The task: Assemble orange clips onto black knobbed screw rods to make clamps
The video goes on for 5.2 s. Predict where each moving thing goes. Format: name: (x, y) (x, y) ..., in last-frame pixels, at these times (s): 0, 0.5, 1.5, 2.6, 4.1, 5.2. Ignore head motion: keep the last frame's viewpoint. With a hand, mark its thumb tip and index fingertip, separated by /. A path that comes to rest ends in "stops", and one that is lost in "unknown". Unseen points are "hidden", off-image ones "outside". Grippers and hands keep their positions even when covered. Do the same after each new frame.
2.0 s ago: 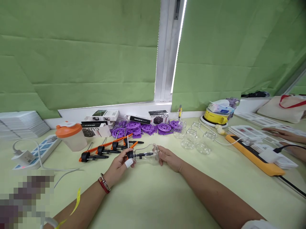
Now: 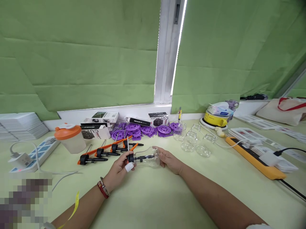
clear bottle with black and orange pump head: (144, 157) (144, 157) (144, 157) (145, 158) (162, 136) (162, 134)
black knobbed rod with orange clip: (129, 144) (129, 144) (129, 144) (129, 144) (129, 144) (128, 161)
left hand: (133, 162)/(134, 153) (133, 162)/(134, 154) (133, 162)/(134, 153) (133, 164)/(135, 154) (133, 169)/(137, 171) (130, 158)/(123, 146)
right hand: (159, 154)/(153, 147) (158, 153)/(152, 152) (159, 161)/(154, 144) (157, 152)/(153, 148) (157, 146)/(160, 135) (140, 164)/(138, 163)

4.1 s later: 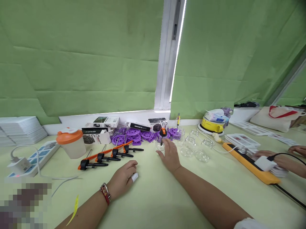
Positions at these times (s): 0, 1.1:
black knobbed rod with orange clip: (130, 149) (129, 166)
left hand: (135, 174)/(138, 177) (131, 162)/(124, 151)
right hand: (157, 151)/(160, 140) (141, 169)/(139, 168)

